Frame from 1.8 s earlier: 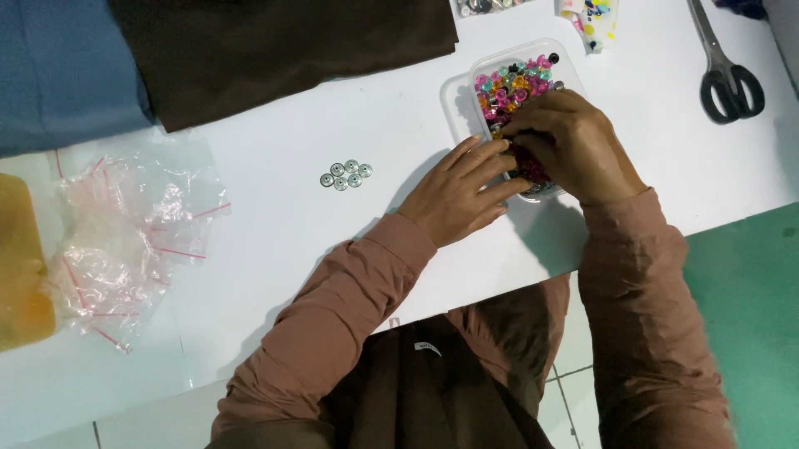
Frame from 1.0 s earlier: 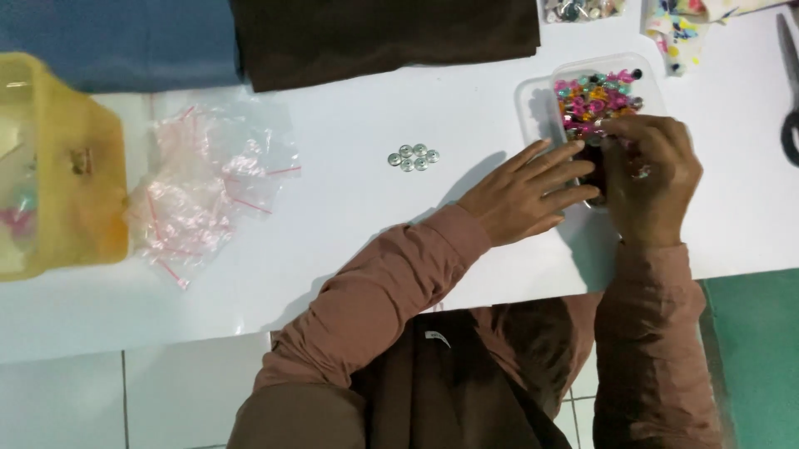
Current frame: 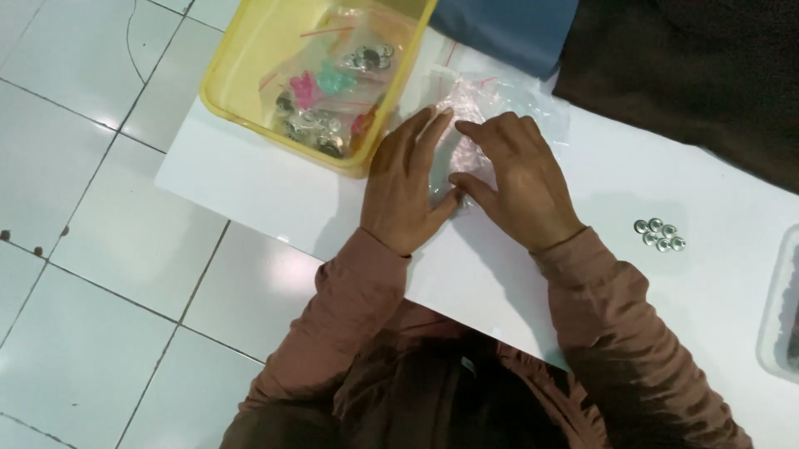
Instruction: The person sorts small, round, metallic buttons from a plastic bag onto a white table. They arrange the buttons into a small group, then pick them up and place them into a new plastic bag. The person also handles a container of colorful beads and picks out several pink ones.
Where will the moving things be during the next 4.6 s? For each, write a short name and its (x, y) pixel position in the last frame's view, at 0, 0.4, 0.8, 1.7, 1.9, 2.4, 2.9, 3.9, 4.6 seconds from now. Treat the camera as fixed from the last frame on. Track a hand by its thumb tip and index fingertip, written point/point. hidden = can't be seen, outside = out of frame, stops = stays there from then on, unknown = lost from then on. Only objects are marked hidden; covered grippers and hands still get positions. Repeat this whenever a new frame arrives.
small clear zip bag with red strip: (493, 137) (510, 167) (704, 153) (696, 210) (695, 210) (702, 209) (671, 209) (651, 196) (695, 197)
left hand: (462, 184)/(447, 113) (474, 181)/(443, 108) (686, 166)/(680, 138) (712, 193)/(705, 193) (712, 195)/(705, 193) (693, 205)/(703, 197) (662, 231)/(705, 196) (652, 215)/(684, 180) (725, 219)/(727, 193)
right hand: (460, 171)/(460, 127) (507, 149)/(510, 147) (748, 168)/(754, 167) (724, 204)/(745, 187) (725, 206)/(751, 187) (715, 209)/(729, 204) (699, 224)/(702, 222) (718, 227)/(715, 206) (689, 236)/(676, 228)

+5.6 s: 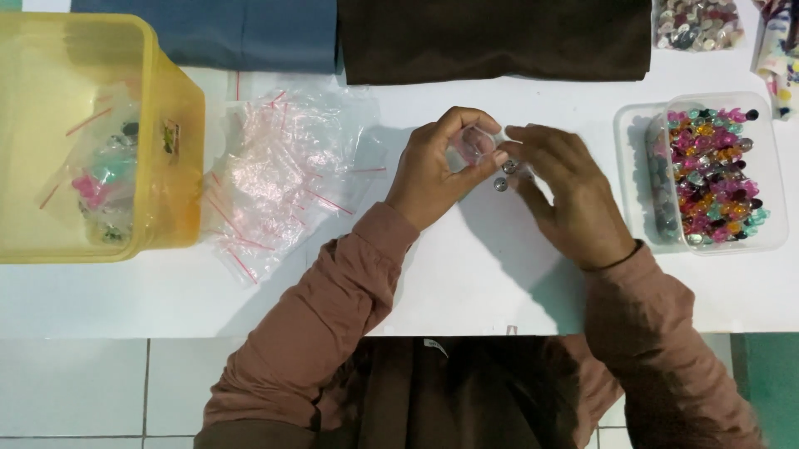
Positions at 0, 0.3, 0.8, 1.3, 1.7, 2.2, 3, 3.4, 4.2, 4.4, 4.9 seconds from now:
small clear zip bag with red strip: (474, 146) (476, 148) (480, 151) (472, 163) (477, 150) (483, 163) (486, 167) (483, 173) (486, 105) (487, 108) (505, 119)
bunch of small round silver buttons: (506, 173) (500, 178) (509, 166) (501, 166) (495, 165) (487, 165) (485, 173) (481, 195) (493, 141) stops
left hand: (504, 158)/(495, 135) (503, 158)/(498, 133) (506, 163)/(501, 140) (510, 169)/(488, 158) (506, 164)/(498, 138) (520, 176)/(507, 148) (521, 182)/(509, 154) (489, 143)/(517, 115) (491, 150)/(487, 113) (488, 150)/(489, 116) (494, 157)/(489, 116)
right hand: (513, 176)/(505, 150) (509, 191)/(499, 186) (539, 150)/(524, 147) (493, 155)/(481, 141) (514, 166)/(510, 169) (517, 144)/(513, 134) (524, 150)/(521, 145) (519, 147)/(508, 114) (494, 158)/(501, 131) (492, 157)/(498, 137) (486, 156)/(500, 143)

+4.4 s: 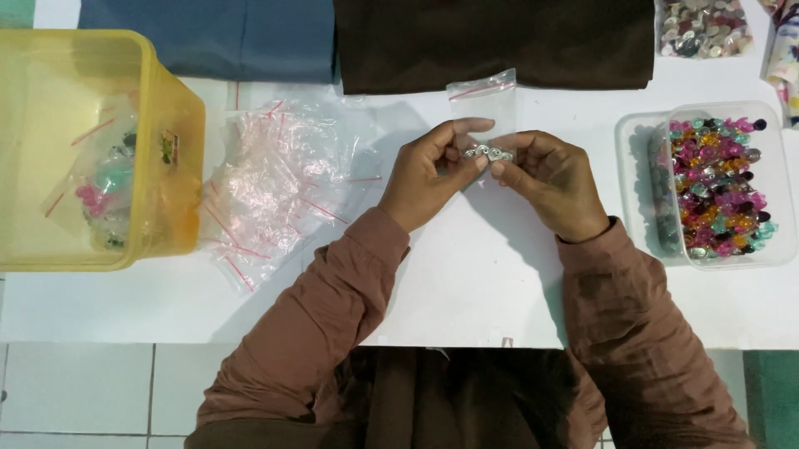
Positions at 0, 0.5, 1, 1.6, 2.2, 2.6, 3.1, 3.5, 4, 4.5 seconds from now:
small clear zip bag with red strip: (484, 118) (502, 129) (505, 127) (513, 139) (488, 167) (489, 168) (491, 164) (510, 141) (482, 156) (478, 177)
bunch of small round silver buttons: (488, 152) (486, 155) (489, 161) (498, 169) (484, 187) (486, 183) (483, 181) (503, 159) (489, 128) (491, 161)
left hand: (484, 160)/(486, 126) (491, 168)/(486, 127) (486, 174)/(491, 129) (486, 178)/(494, 144) (493, 158)/(494, 145) (497, 160)/(497, 151) (490, 149)/(492, 146) (459, 128)/(477, 131) (470, 149)/(473, 109) (483, 151)/(487, 143)
right hand: (490, 168)/(496, 147) (483, 167)/(498, 153) (476, 170)/(487, 153) (502, 143)/(504, 145) (498, 159)/(505, 146) (503, 156)/(508, 153) (513, 150)/(506, 149) (548, 125)/(538, 122) (530, 143)/(517, 128) (507, 145)/(499, 152)

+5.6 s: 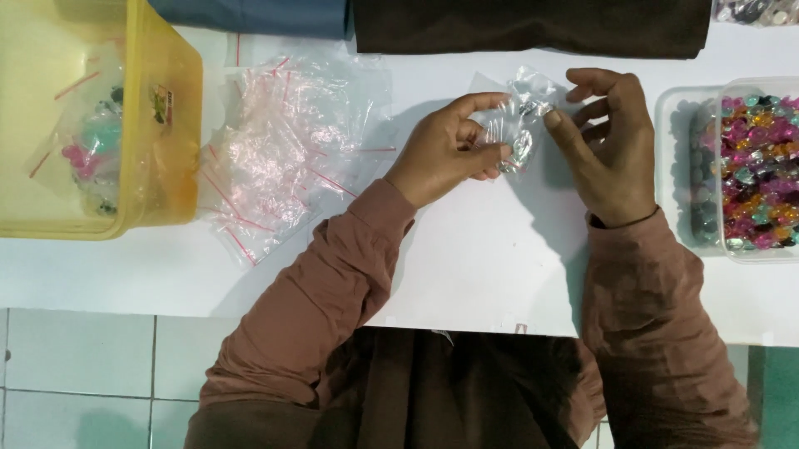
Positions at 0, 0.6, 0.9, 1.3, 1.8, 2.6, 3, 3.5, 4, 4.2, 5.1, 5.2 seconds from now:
small clear zip bag with red strip: (516, 118) (520, 125) (523, 126) (522, 130) (526, 138) (526, 143) (522, 142) (526, 103) (545, 127) (541, 103) (512, 107) (513, 107)
bunch of small round silver buttons: (521, 143) (525, 122) (540, 117) (525, 132) (519, 154) (522, 157) (490, 152) (501, 104) (532, 160) (527, 138) (511, 136) (515, 136)
left hand: (510, 152)/(509, 100) (474, 88)/(502, 71) (517, 126)/(520, 103) (513, 121)/(519, 110) (524, 131)/(526, 124) (526, 140)/(517, 144) (533, 179)/(528, 121) (492, 107)/(490, 56) (524, 151)/(517, 161) (513, 132)/(514, 138) (521, 151)/(515, 139) (520, 138)/(514, 144)
right hand: (550, 113)/(574, 77) (542, 122)/(560, 120) (556, 119)/(570, 111) (558, 121)/(561, 119) (546, 128)/(555, 132) (544, 132)/(551, 139) (565, 120)/(574, 124) (546, 121)/(549, 115) (577, 101)/(571, 103) (553, 124)/(552, 102) (528, 154)/(533, 118) (529, 154)/(534, 117)

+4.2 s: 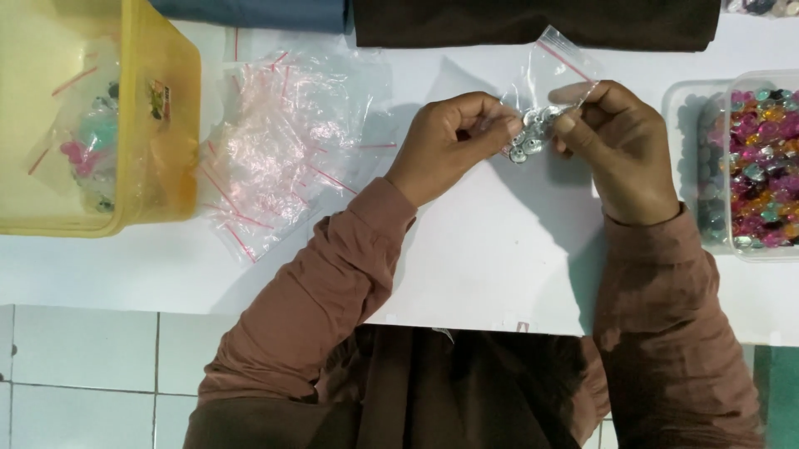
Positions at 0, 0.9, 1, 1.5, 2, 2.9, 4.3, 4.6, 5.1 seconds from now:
small clear zip bag with red strip: (544, 97) (515, 101) (517, 101) (512, 88) (516, 113) (529, 113) (531, 98) (536, 106) (537, 97)
bunch of small round silver buttons: (531, 133) (514, 131) (518, 131) (513, 119) (517, 142) (522, 135) (517, 119) (511, 132) (515, 130)
left hand: (516, 127)/(517, 133) (524, 146)/(518, 134) (523, 132)/(517, 139) (521, 149)/(519, 104) (526, 155)/(524, 95) (525, 141)/(479, 155) (520, 152)/(519, 123) (516, 159)/(530, 118) (516, 148)/(526, 107)
right hand: (556, 119)/(556, 96) (531, 150)/(536, 113) (532, 149)/(538, 111) (530, 140)/(530, 141) (532, 137)/(528, 137) (540, 124)/(547, 127) (532, 133)/(532, 138) (514, 154)/(527, 150) (539, 131)/(532, 140)

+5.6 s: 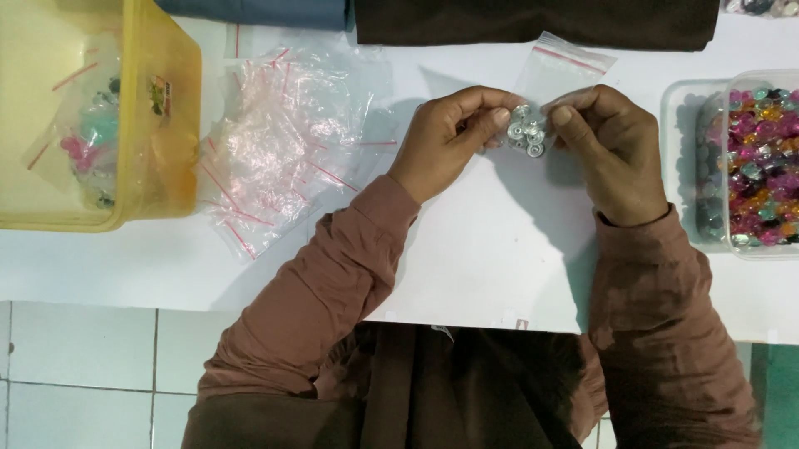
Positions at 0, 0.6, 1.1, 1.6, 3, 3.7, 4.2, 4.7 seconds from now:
small clear zip bag with red strip: (552, 94) (503, 120) (493, 131) (493, 128) (511, 133) (519, 105) (514, 97) (514, 100)
bunch of small round silver buttons: (526, 131) (513, 85) (505, 102) (504, 102) (512, 104) (519, 131) (513, 134) (510, 136)
left hand: (506, 115)/(521, 102) (495, 101)/(498, 57) (495, 98)/(501, 78) (485, 90)/(497, 78) (486, 104)/(489, 44) (509, 107)/(507, 111) (485, 81)/(499, 92) (478, 77)/(498, 85)
right hand: (559, 108)/(553, 112) (526, 127)/(514, 141) (516, 136)/(506, 152) (520, 133)/(510, 152) (523, 128)/(523, 137) (515, 144)/(530, 112) (516, 149)/(524, 113) (517, 147)/(518, 115)

